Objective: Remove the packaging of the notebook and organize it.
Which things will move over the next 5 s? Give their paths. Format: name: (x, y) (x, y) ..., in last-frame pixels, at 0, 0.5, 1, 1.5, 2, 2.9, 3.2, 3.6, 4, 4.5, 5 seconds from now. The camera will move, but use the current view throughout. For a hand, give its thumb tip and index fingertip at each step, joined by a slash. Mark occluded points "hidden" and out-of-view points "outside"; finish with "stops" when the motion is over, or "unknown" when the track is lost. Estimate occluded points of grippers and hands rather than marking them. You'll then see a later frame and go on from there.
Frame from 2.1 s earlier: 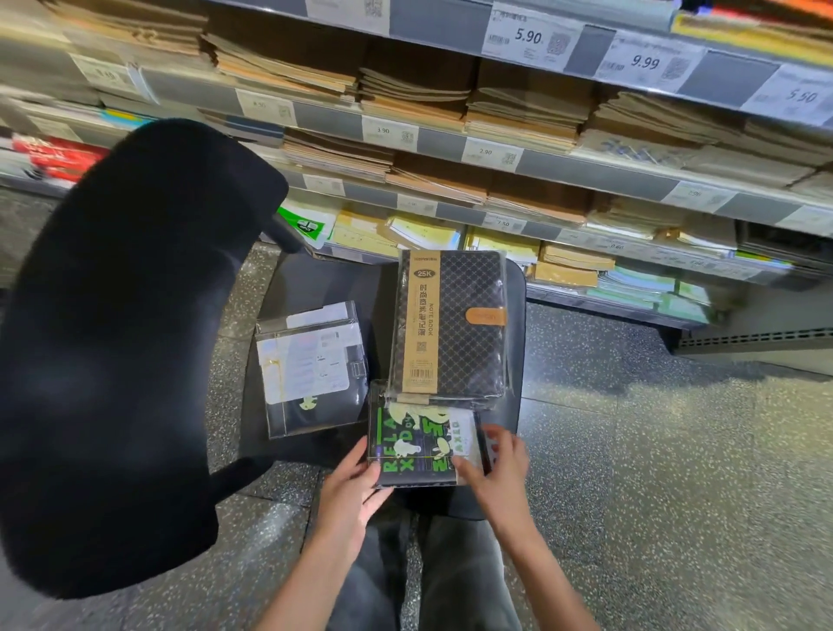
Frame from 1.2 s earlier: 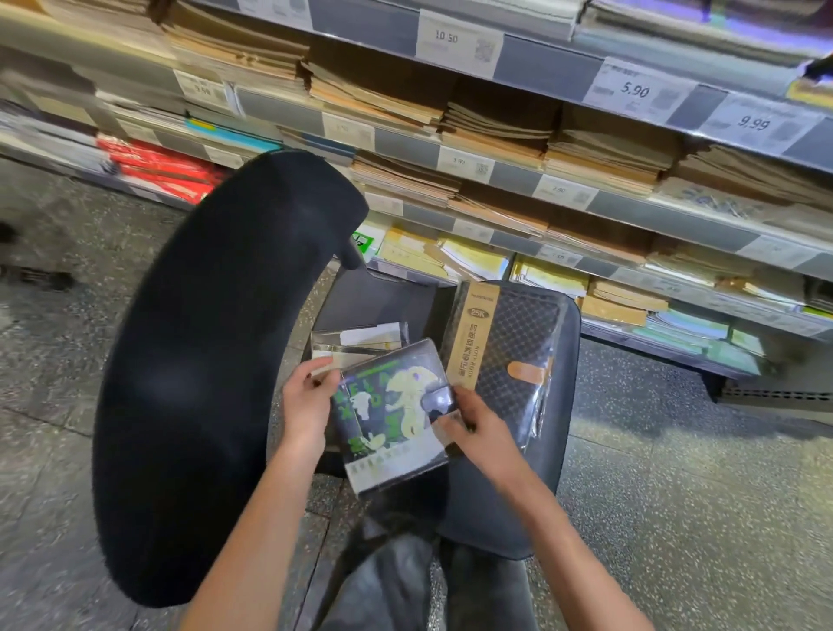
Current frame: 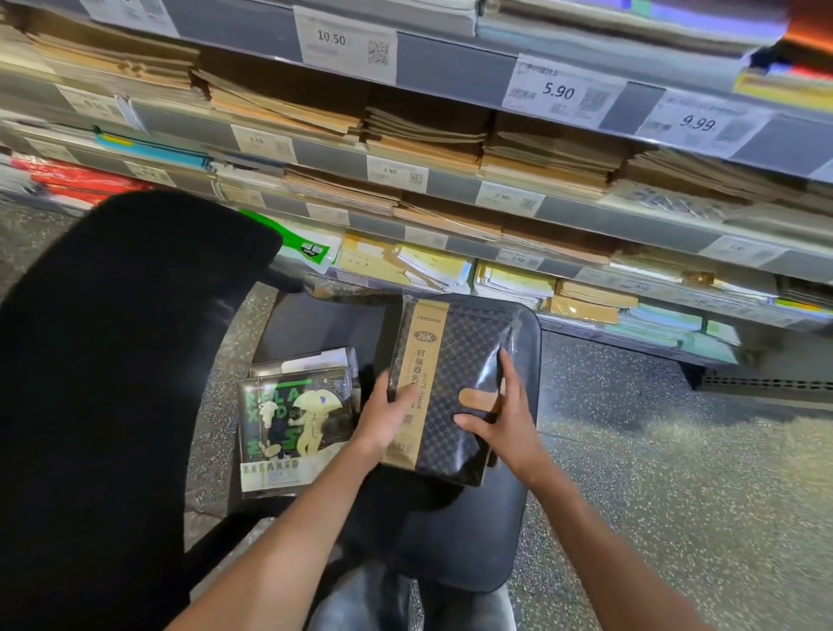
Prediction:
black-green RELAXED notebook: (297, 432) (297, 432) (297, 432) (302, 429) (315, 428) (379, 402) (411, 399) (448, 407) (449, 428) (472, 427) (484, 436)
black-green RELAXED notebook: hidden hidden hidden hidden hidden (282, 431) (296, 402) (364, 325) (428, 387) (389, 399) (410, 389)
black checkered notebook with tan strap: (446, 388) (483, 393) (484, 393) (511, 341) stops
left hand: (418, 380)/(404, 364) (457, 383)/(432, 363) (412, 386)/(404, 362) (269, 437)/(249, 405) (273, 446)/(258, 413) (273, 409)/(259, 401) (297, 383)/(286, 362) (340, 354)/(335, 320) (409, 407)/(427, 373) (347, 426)/(371, 411) (366, 418)/(338, 356)
right hand: (449, 418)/(499, 346) (495, 423)/(532, 356) (486, 412)/(497, 365) (338, 434)/(359, 393) (348, 423)/(357, 389) (429, 393)/(432, 357) (464, 397)/(467, 366) (501, 409)/(509, 376) (498, 409)/(505, 383) (499, 409)/(506, 384) (507, 391)/(502, 382)

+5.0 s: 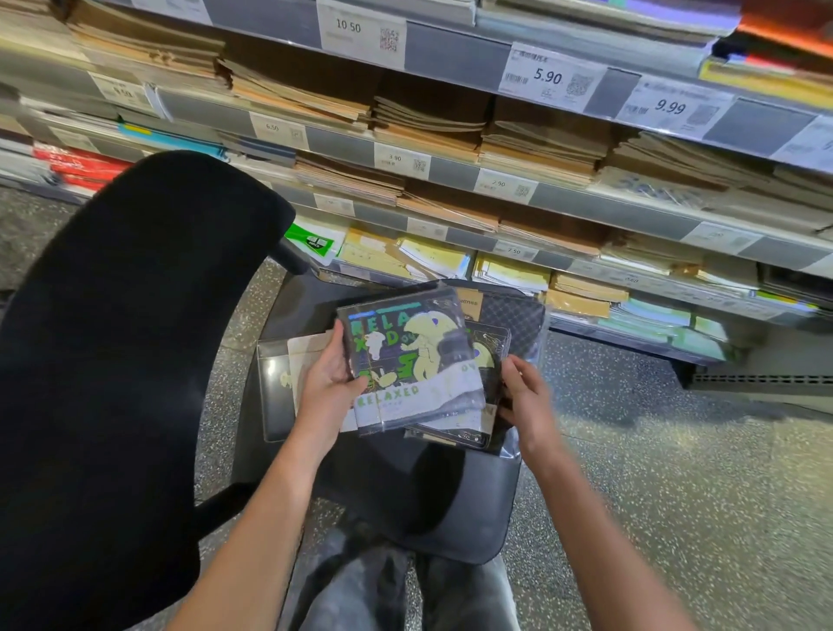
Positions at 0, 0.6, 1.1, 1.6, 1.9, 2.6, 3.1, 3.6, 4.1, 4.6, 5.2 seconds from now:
black-green RELAXED notebook: (410, 358) (445, 377) (444, 375) (442, 375) (429, 373) (337, 369) (335, 371) (311, 393) hidden hidden hidden
black-green RELAXED notebook: (286, 384) (311, 380) (322, 387) (313, 373) (288, 340) (221, 245) (257, 274) (307, 321) (323, 359) (339, 369) (337, 364)
left hand: (367, 385)/(343, 327) (322, 386)/(290, 368) (302, 411)/(298, 411) (307, 384)/(296, 376) (295, 342)/(277, 318) (261, 266)/(251, 237) (279, 289)/(267, 258) (295, 292)/(283, 283) (303, 306)/(305, 303) (332, 342)/(311, 316) (323, 362)/(290, 332)
right hand: (501, 362)/(496, 357) (468, 372)/(494, 349) (471, 372)/(497, 348) (465, 372)/(496, 350) (450, 371)/(484, 350) (354, 371)/(380, 349) (360, 354)/(393, 328) (346, 405)/(358, 337) (372, 376)/(362, 379) (357, 378)/(405, 369) (356, 380)/(393, 355)

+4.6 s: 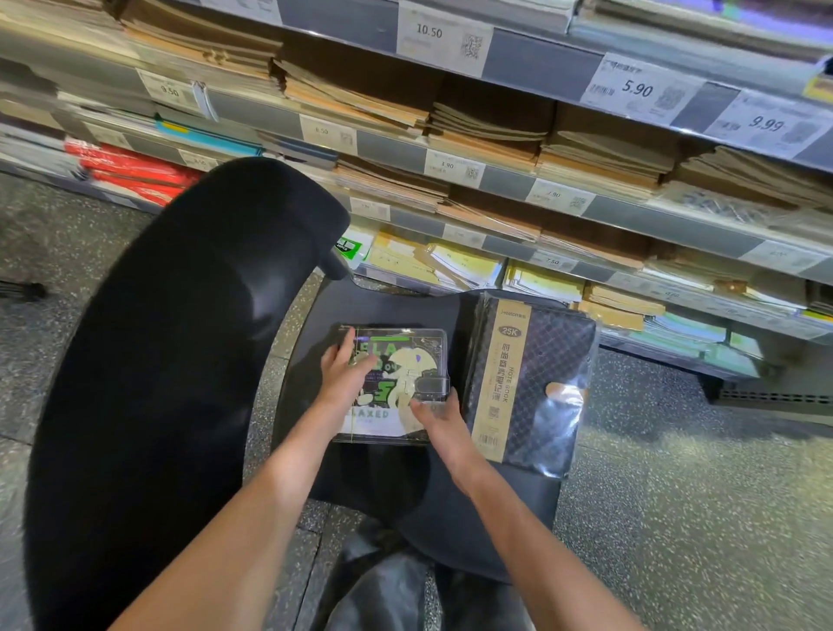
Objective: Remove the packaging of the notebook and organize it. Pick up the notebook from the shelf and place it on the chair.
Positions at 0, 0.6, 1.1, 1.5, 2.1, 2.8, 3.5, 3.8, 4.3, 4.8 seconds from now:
black-green RELAXED notebook: (392, 383) (385, 377) (390, 377) (409, 398) (409, 398) hidden hidden hidden hidden hidden
left hand: (376, 352)/(353, 324) (364, 371)/(329, 339) (367, 360)/(336, 326) (434, 330)/(420, 285) (768, 148)/(772, 67) unknown
right hand: (404, 391)/(447, 380) (399, 392)/(433, 366) (428, 381)/(445, 351) (480, 349)/(491, 316) (815, 158)/(813, 107) unknown

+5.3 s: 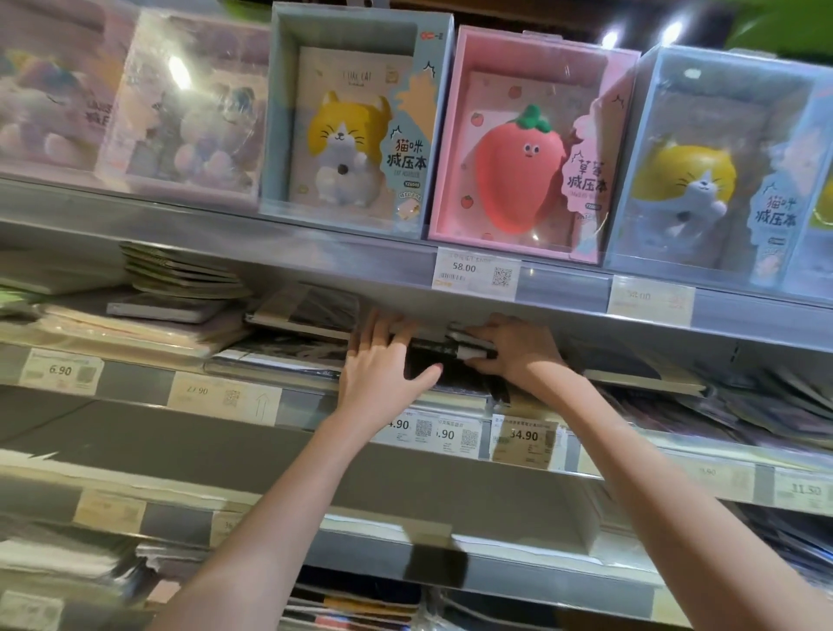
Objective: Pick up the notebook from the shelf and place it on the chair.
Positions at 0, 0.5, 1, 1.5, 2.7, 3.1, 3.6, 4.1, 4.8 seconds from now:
brown monogram 25K notebook: (303, 314) (316, 318) (317, 314) (360, 315) (387, 355) (404, 360) (419, 318) (334, 412) outside
black-green RELAXED notebook: (471, 340) (473, 354) (472, 356) (473, 353) (459, 373) (475, 379) (511, 350) (464, 452) outside
black-green RELAXED notebook: (436, 351) (416, 366) (413, 362) (409, 363) (410, 384) (424, 390) (434, 354) (337, 488) outside
left hand: (440, 359)/(412, 318) (311, 317)/(300, 295) (304, 312)/(298, 304) (321, 308)/(314, 323) (387, 395)/(398, 342) (400, 394)/(403, 341) (410, 360)/(408, 289) (321, 502)/(326, 386) outside
right hand: (464, 356)/(460, 319) (459, 383)/(466, 345) (456, 379)/(467, 333) (453, 382)/(468, 352) (435, 389)/(415, 332) (451, 394)/(431, 336) (461, 374)/(448, 294) (398, 511)/(363, 393) outside

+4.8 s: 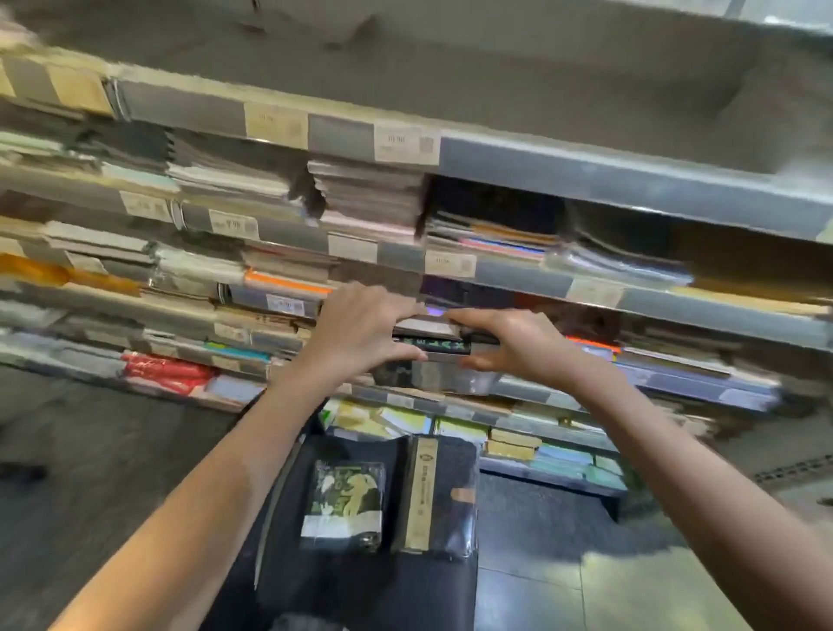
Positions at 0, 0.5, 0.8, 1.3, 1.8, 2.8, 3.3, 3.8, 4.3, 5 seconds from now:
brown monogram 25K notebook: (419, 327) (406, 436) (404, 470) (388, 480) (362, 492) (361, 505) (359, 507) (385, 504) (425, 488) (429, 438)
black-green RELAXED notebook: (482, 338) (451, 449) (453, 481) (450, 485) (444, 505) (439, 518) (444, 526) (472, 522) (481, 504) (442, 486)
black-green RELAXED notebook: (436, 346) (417, 448) (416, 480) (405, 490) (400, 542) stops
left hand: (431, 353)/(428, 308) (410, 463)/(404, 434) (410, 484)/(406, 458) (398, 488)/(402, 459) (368, 581)/(390, 534) (362, 515)/(336, 492) (361, 521)/(315, 494) (386, 518)/(345, 492) (422, 502)/(390, 475) (399, 470)/(401, 466)
right hand: (456, 354)/(436, 302) (434, 454)/(420, 420) (428, 488)/(414, 453) (414, 499)/(414, 461) (416, 530)/(416, 501) (448, 507)/(459, 469) (456, 520)/(472, 491) (489, 513)/(495, 488) (504, 501)/(506, 481) (459, 483)/(470, 469)

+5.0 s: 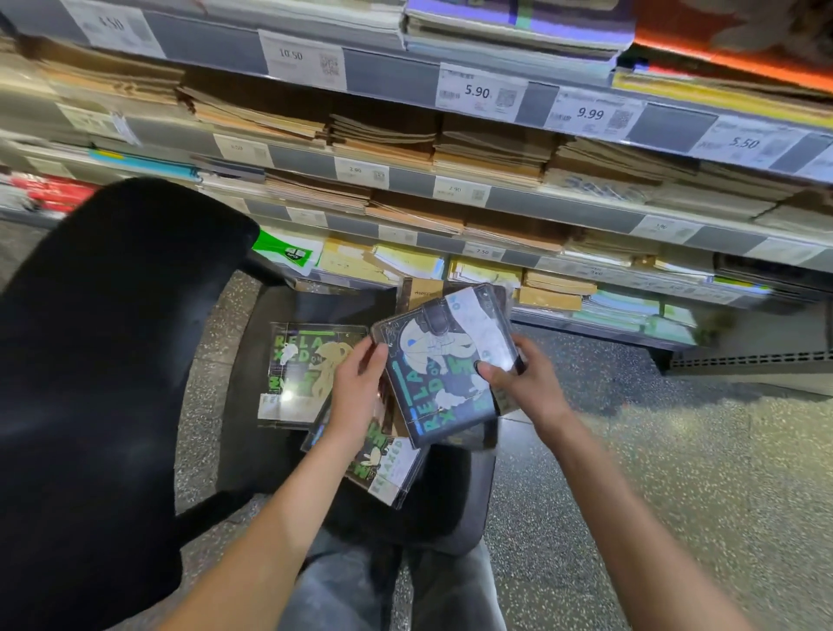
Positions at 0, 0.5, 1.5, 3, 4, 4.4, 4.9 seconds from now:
brown monogram 25K notebook: (429, 293) (448, 363) (471, 358) stops
black-green RELAXED notebook: (449, 363) (331, 352) (311, 364) stops
black-green RELAXED notebook: (377, 462) (377, 462) (377, 462) (355, 449) (336, 564) (322, 598) (290, 434)
left hand: (380, 344)/(385, 335) (272, 305)/(274, 296) (331, 306)/(344, 301) (395, 481)/(352, 436) (371, 543)/(326, 504) (355, 577)/(322, 525) (287, 462)/(245, 405)
right hand: (477, 362)/(496, 339) (467, 377)/(479, 344) (487, 392)/(493, 342) (468, 429)/(485, 385) (466, 428)/(471, 396) (404, 434)/(402, 416) (370, 395)/(376, 357)

